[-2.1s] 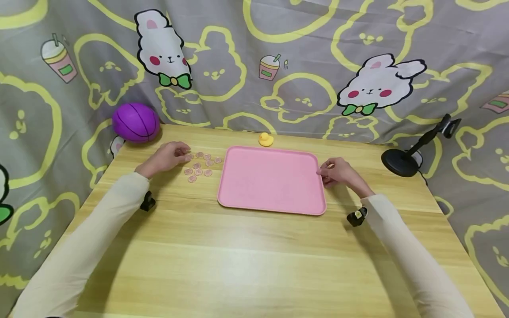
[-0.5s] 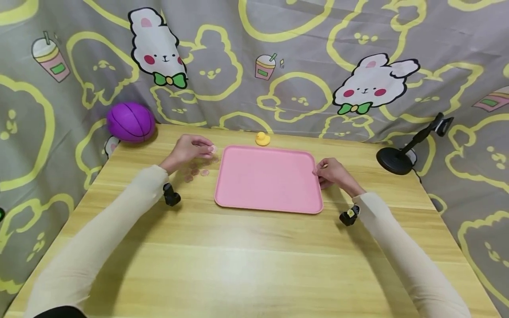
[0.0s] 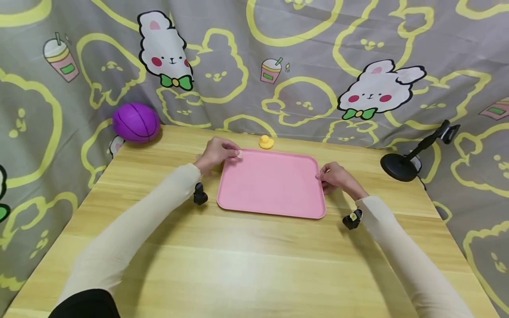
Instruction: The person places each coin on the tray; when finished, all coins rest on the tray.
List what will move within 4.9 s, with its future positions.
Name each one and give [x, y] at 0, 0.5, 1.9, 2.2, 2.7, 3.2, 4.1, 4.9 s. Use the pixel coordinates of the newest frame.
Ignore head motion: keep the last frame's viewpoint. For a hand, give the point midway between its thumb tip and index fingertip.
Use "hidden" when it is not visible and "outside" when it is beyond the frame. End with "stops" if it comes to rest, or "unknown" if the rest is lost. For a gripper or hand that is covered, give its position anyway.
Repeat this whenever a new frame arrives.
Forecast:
pinkish copper coin: [200, 156] [200, 156] hidden hidden [199, 156] [196, 155] [210, 151] [241, 164]
left hand: [238, 151] [244, 155] [208, 142] [199, 144] [201, 155] [196, 156] [209, 149] [239, 161]

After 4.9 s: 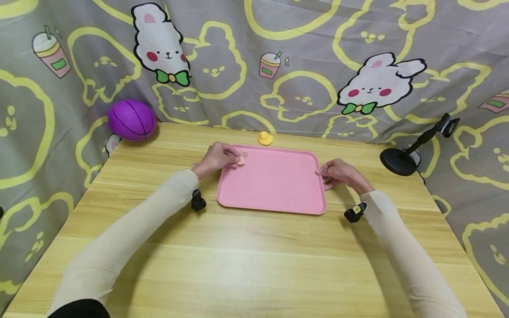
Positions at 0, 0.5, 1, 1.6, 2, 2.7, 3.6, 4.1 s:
left hand: [239, 158] [239, 161] [241, 163] [242, 161] [238, 152] [207, 141] [205, 156] [203, 158]

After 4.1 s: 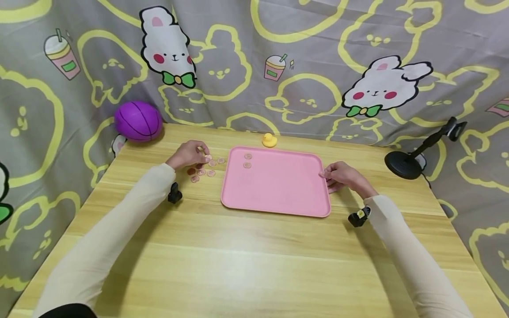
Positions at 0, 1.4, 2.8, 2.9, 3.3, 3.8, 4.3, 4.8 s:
pinkish copper coin: [208, 158] [239, 162] [244, 173] stops
left hand: [207, 159] [238, 161] [244, 173] [244, 173] [242, 164] [222, 149] [219, 154] [222, 161]

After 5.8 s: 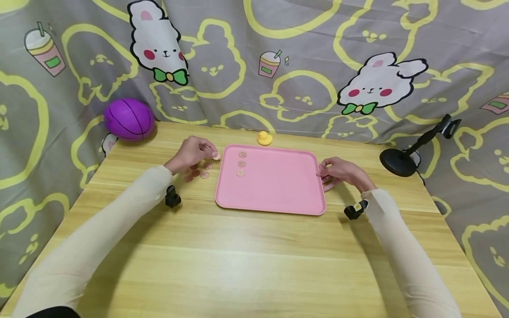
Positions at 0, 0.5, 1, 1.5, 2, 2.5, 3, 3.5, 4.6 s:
pinkish copper coin: [216, 156] [227, 160] [236, 174] [237, 183] stops
left hand: [216, 154] [228, 160] [236, 173] [237, 182] [239, 180] [239, 181] [240, 173] [221, 155] [207, 167]

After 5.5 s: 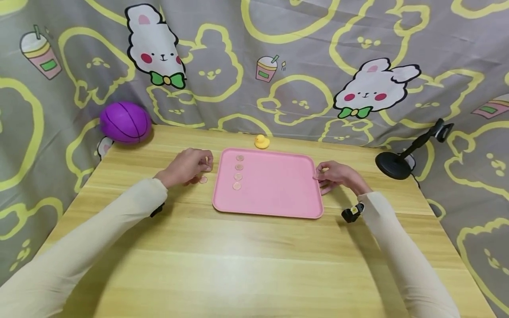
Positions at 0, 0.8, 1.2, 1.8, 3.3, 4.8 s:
pinkish copper coin: [205, 167] [229, 183] [232, 196] stops
left hand: [210, 167] [229, 183] [231, 196] [233, 195] [194, 160] [182, 166]

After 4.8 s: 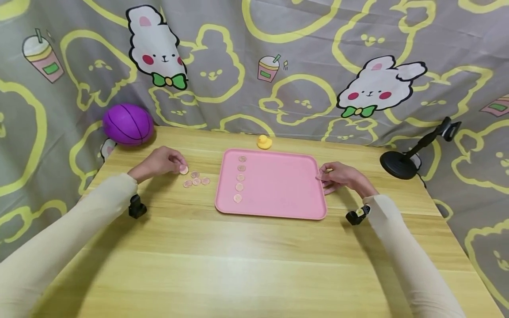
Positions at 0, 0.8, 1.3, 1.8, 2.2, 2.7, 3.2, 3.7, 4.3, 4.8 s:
pinkish copper coin: [183, 169] [231, 159] stops
left hand: [184, 167] [232, 155] [233, 156] [232, 156] [235, 159] [235, 159] [226, 150] [199, 155] [195, 175] [194, 174]

